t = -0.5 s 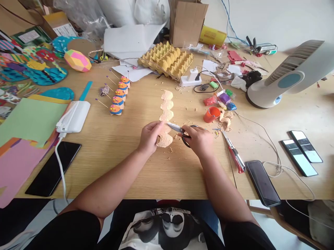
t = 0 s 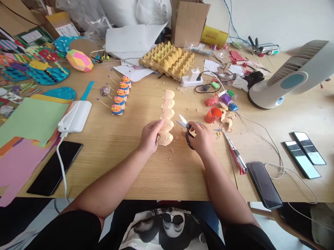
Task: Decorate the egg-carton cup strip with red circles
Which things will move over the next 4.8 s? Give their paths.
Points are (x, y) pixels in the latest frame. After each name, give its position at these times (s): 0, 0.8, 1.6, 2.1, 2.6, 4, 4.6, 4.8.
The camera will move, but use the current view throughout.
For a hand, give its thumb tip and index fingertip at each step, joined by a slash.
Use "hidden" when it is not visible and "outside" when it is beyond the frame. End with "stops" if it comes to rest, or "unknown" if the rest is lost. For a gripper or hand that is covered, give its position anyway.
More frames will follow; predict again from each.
peach egg-carton cup strip: (167, 118) (153, 105) (157, 111) (167, 108) (162, 101) (182, 133) (175, 135) (174, 135)
black-handled scissors: (187, 128) (177, 135) (185, 127) (181, 135) (177, 136) (196, 126) (193, 128) (197, 127)
left hand: (163, 120)/(165, 124) (156, 115)/(158, 122) (157, 116)/(158, 119) (161, 117)/(164, 122) (158, 115)/(159, 123) (171, 128)/(179, 124) (172, 130)/(174, 127) (172, 130)/(173, 127)
right hand: (185, 131)/(186, 126) (178, 141)/(175, 131) (183, 132)/(185, 126) (177, 140)/(179, 132) (177, 141)/(176, 133) (186, 132)/(190, 124) (183, 131)/(190, 122) (187, 129)/(194, 121)

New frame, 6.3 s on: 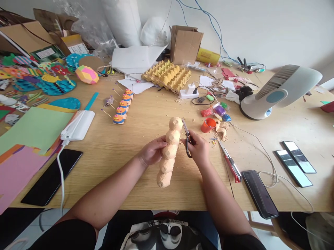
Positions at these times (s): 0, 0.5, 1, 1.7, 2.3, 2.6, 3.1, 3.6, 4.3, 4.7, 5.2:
peach egg-carton cup strip: (170, 151) (172, 146) (170, 145) (165, 147) (163, 150) (162, 149) (162, 148) (160, 148) (160, 147) (169, 143) (163, 140)
black-handled scissors: (188, 137) (191, 137) (191, 137) (179, 142) (178, 141) (177, 140) (186, 135) (180, 139) (183, 137) (190, 132) (197, 132)
left hand: (169, 143)/(172, 140) (171, 140)/(172, 137) (169, 138)/(170, 135) (162, 134)/(166, 130) (163, 134)/(170, 134) (163, 133)/(169, 134) (161, 133)/(165, 134) (160, 132)/(165, 136) (160, 132)/(163, 133) (167, 134)/(168, 131) (161, 129)/(162, 128)
right hand: (181, 139)/(184, 134) (183, 136)/(186, 133) (182, 136)/(186, 132) (176, 146)/(177, 136) (176, 144)/(176, 136) (176, 144)/(176, 134) (181, 138)/(184, 131) (177, 143)/(178, 135) (178, 140)/(181, 133) (189, 136)/(191, 130) (195, 136)/(197, 130)

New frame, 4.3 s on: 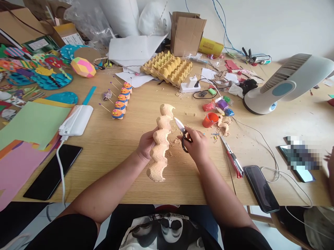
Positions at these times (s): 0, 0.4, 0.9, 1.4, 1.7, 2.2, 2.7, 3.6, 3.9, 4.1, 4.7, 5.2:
peach egg-carton cup strip: (161, 142) (170, 139) (164, 136) (168, 137) (160, 135) (132, 146) (127, 144) (119, 141) stops
black-handled scissors: (184, 133) (192, 128) (199, 128) (196, 127) (196, 126) (194, 125) (194, 125) (200, 123) (211, 125) (220, 127) (241, 126) (208, 124)
small blue plastic stick tool: (200, 137) (200, 137) (200, 137) (200, 137) (200, 137) (200, 137) (200, 137) (200, 137) (200, 137) (200, 137) (200, 137) (192, 133)
small egg-carton trimmings: (175, 141) (175, 141) (175, 141) (175, 141) (175, 141) (175, 141) (175, 141) (181, 138) (182, 141) (182, 141) (191, 134) (186, 136)
left hand: (160, 127)/(164, 128) (168, 129)/(169, 126) (161, 124)/(162, 124) (166, 127)/(167, 123) (158, 121)/(159, 121) (139, 137)/(134, 132) unknown
right hand: (179, 135)/(182, 128) (191, 132)/(192, 125) (196, 131)/(198, 125) (194, 130)/(196, 125) (195, 129)/(197, 124) (193, 130)/(195, 124) (193, 130)/(194, 123) (197, 127)/(199, 120) (207, 121)/(210, 117) (221, 119)/(219, 119) (238, 122)/(241, 122) (199, 126)/(205, 121)

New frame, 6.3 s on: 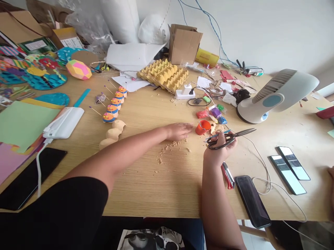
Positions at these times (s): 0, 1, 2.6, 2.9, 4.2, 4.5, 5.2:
black-handled scissors: (230, 137) (229, 142) (283, 202) (280, 205) (230, 181) (215, 169) (195, 152)
small blue plastic stick tool: hidden hidden (263, 187) (260, 191) (216, 175) (208, 169) (192, 156)
small egg-carton trimmings: (173, 145) (186, 146) (207, 139) (208, 144) (208, 146) (207, 143) (207, 143)
left hand: (188, 135)/(193, 129) (189, 147)/(183, 134) (216, 159)/(212, 142) (202, 179)/(213, 160) (200, 154)/(205, 141) (182, 150)/(186, 149) (154, 131)/(152, 122)
right hand: (222, 132)/(229, 134) (219, 130)/(226, 132) (261, 184)/(272, 186) (260, 186)/(265, 187) (214, 165)/(220, 158) unknown

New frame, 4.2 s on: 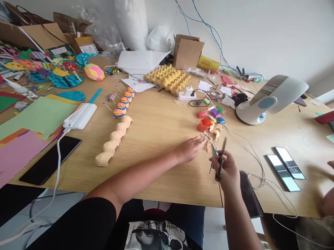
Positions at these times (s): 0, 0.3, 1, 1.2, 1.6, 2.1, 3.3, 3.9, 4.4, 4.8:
peach egg-carton cup strip: (114, 140) (114, 140) (114, 140) (114, 140) (114, 140) (114, 140) (114, 140) (117, 138) (155, 141) (163, 139)
black-handled scissors: (221, 161) (212, 155) (197, 144) (201, 147) (201, 143) (204, 149) stops
small blue plastic stick tool: (212, 164) (206, 158) (194, 148) stops
left hand: (198, 149)/(204, 138) (182, 145)/(186, 144) (158, 126)/(156, 118) (157, 125)/(155, 118) (158, 128)/(156, 118) (159, 129)/(156, 118) (152, 127)/(150, 115) (130, 136)/(126, 120) (159, 138)/(159, 122) (159, 128)/(158, 120)

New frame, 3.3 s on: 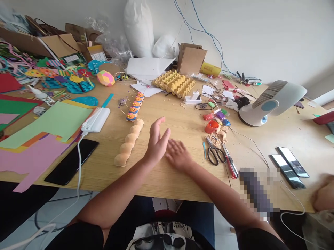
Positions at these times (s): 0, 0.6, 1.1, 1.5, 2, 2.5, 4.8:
peach egg-carton cup strip: (129, 142) (132, 140) (167, 143) (173, 141) stops
left hand: (168, 130)/(165, 118) (143, 139)/(139, 123) (170, 140)/(170, 125) (170, 131)/(168, 123) (170, 140)/(173, 131) (175, 141)/(177, 134) (172, 203)/(175, 204)
right hand: (166, 155)/(166, 143) (210, 136)/(207, 136) (184, 138)/(181, 136) (185, 140)/(183, 135) (179, 143)/(179, 136) (179, 141)/(178, 136) (161, 192)/(158, 193)

